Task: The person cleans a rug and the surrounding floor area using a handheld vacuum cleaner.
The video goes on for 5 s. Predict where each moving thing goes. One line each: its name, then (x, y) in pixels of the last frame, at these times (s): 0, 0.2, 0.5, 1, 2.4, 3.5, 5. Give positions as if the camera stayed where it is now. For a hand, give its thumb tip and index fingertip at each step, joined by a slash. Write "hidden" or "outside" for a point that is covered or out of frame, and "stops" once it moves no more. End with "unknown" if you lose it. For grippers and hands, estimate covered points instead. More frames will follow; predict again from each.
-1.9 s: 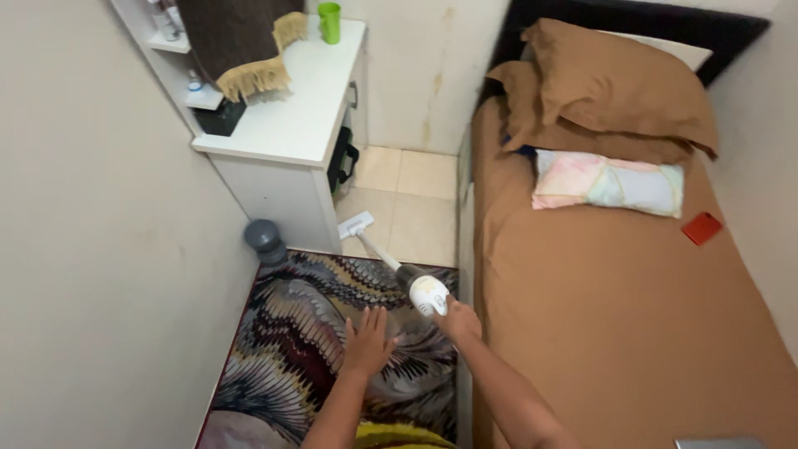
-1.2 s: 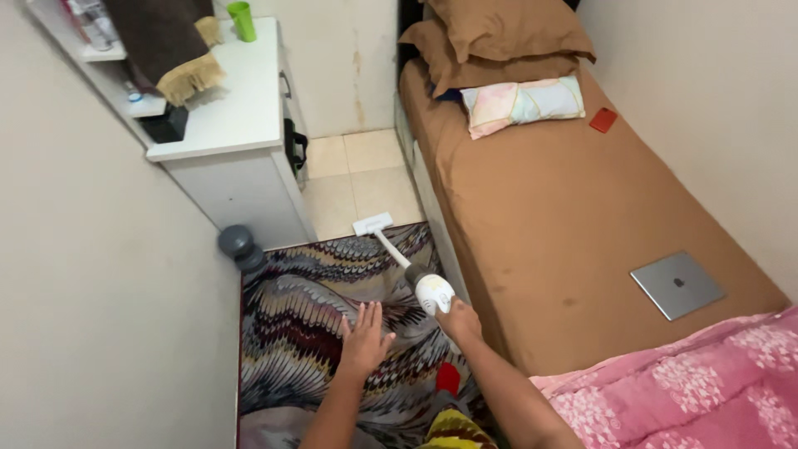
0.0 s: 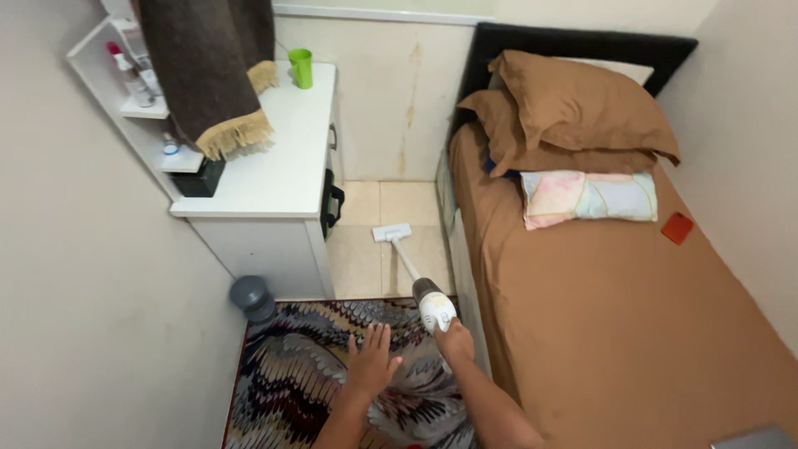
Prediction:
white handheld stick vacuum cleaner: (431, 301) (436, 318) (444, 379) (452, 434) (468, 332) outside outside
left hand: (399, 357)/(386, 325) (405, 374)/(394, 340) (403, 444)/(397, 401) outside/(394, 448) (433, 389)/(429, 351) outside outside
right hand: (435, 325)/(450, 324) (440, 345)/(456, 345) (448, 417)/(467, 415) outside (468, 361)/(484, 364) outside outside

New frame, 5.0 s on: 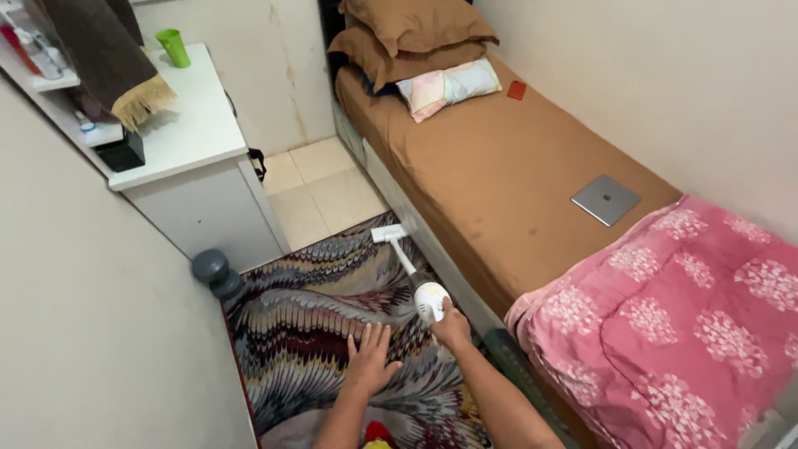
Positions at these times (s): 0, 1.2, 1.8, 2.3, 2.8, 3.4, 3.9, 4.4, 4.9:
white handheld stick vacuum cleaner: (426, 291) (414, 317) (409, 310) (415, 379) (402, 326) (382, 281) (396, 361) (399, 354) (370, 287)
left hand: (400, 364)/(387, 325) (392, 395)/(375, 355) (384, 383)/(368, 343) outside/(349, 407) (370, 401)/(352, 363) (357, 361)/(341, 333) (376, 442)/(349, 397) outside/(345, 396) (356, 385)/(324, 342)
right hand: (434, 321)/(446, 296) (422, 352)/(435, 324) (415, 346)/(428, 316) (427, 425)/(438, 382) (411, 361)/(422, 328) (387, 316)/(401, 283) (414, 409)/(419, 363) (423, 398)/(425, 356) (386, 324)/(390, 288)

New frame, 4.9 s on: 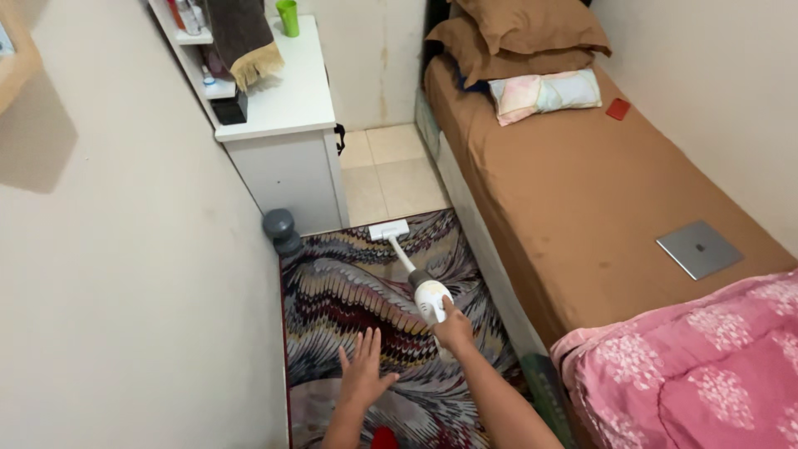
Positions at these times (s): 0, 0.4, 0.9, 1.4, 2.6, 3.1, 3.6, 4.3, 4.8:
white handheld stick vacuum cleaner: (426, 288) (436, 330) (443, 408) outside (364, 300) (364, 348) outside (323, 348) (332, 409)
left hand: (397, 378)/(375, 329) (420, 416)/(393, 370) outside outside (346, 401)/(316, 361) outside/(323, 419) outside outside/(291, 413) outside
right hand: (435, 327)/(446, 294) (448, 376)/(456, 335) outside/(463, 406) outside (380, 335)/(385, 300) (380, 386)/(382, 347) outside/(385, 445) (342, 387)/(343, 347) outside/(353, 418)

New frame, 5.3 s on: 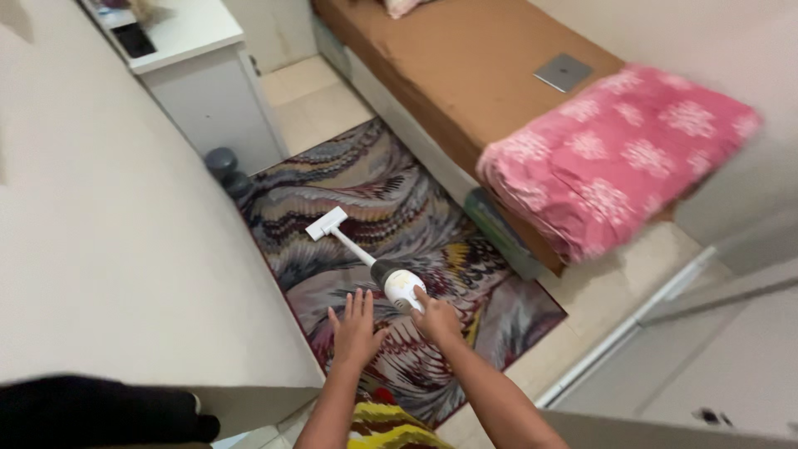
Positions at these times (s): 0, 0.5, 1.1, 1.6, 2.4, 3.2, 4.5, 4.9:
white handheld stick vacuum cleaner: (394, 279) (474, 348) (452, 365) (450, 335) (460, 317) (458, 300) (460, 367) outside
left hand: (386, 331)/(368, 291) (438, 402)/(428, 352) (406, 432)/(401, 379) (405, 402)/(401, 352) (416, 388)/(412, 337) (404, 367)/(401, 319) (400, 443)/(403, 388) outside
right hand: (415, 312)/(418, 289) (490, 385)/(499, 362) (456, 405)/(474, 382) (450, 372)/(468, 351) (462, 352)/(480, 334) (459, 332)/(476, 321) (458, 408)/(485, 394) outside

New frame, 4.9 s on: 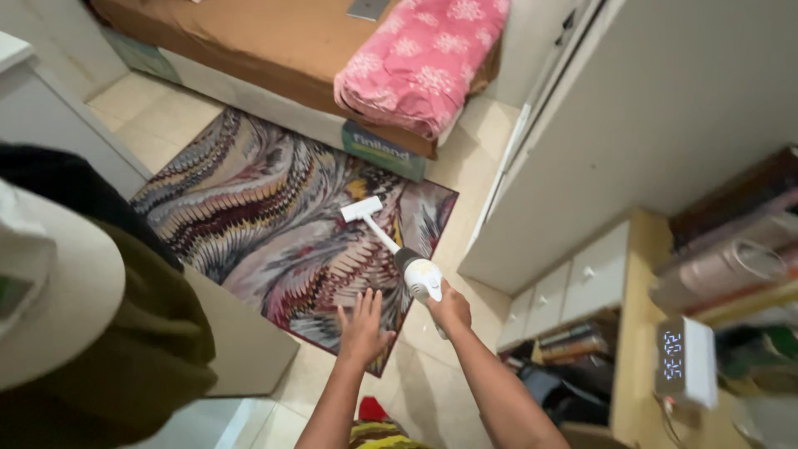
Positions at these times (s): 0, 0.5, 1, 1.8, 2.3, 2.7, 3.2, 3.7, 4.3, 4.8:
white handheld stick vacuum cleaner: (415, 269) (440, 317) (409, 253) (412, 294) (417, 305) (416, 248) (420, 248) (447, 312) (445, 281) (446, 261)
left hand: (393, 335)/(376, 291) (414, 390)/(397, 340) (381, 326)/(370, 282) (373, 360)/(366, 309) (374, 372)/(367, 320) (384, 315)/(378, 270) (385, 308)/(381, 264) (404, 375)/(404, 325) (399, 347)/(398, 298) (404, 314)/(405, 269)
right hand: (430, 299)/(442, 278) (452, 353)/(468, 328) (415, 286)/(430, 270) (419, 325)/(435, 324) (421, 339)/(436, 335) (419, 277)/(431, 274) (426, 279)/(437, 277) (450, 349)/(464, 347) (443, 315)/(456, 317) (444, 289)/(457, 293)

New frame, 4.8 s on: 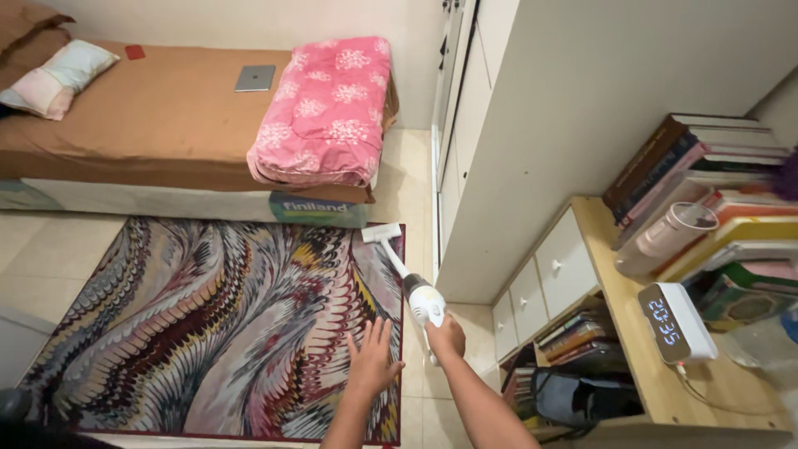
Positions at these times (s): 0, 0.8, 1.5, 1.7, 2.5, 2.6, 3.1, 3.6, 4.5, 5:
white handheld stick vacuum cleaner: (420, 294) (436, 331) (410, 236) (401, 210) (394, 184) (391, 187) (378, 182) (374, 131) (382, 118) (377, 114)
left hand: (401, 367)/(385, 321) (421, 423)/(399, 371) (386, 293)/(371, 253) (380, 258)/(366, 222) (370, 226)/(360, 192) (368, 228)/(357, 194) (350, 223)/(342, 188) (348, 161)/(343, 128) (351, 141)/(351, 112) (343, 138)/(344, 109)
right hand: (429, 323)/(442, 321) (446, 366)/(459, 359) (415, 264)/(426, 260) (402, 235)/(415, 234) (398, 208)/(409, 210) (396, 212)/(407, 214) (379, 205)/(390, 208) (374, 150)/(385, 153) (382, 132)/(394, 138) (376, 129)/(388, 135)

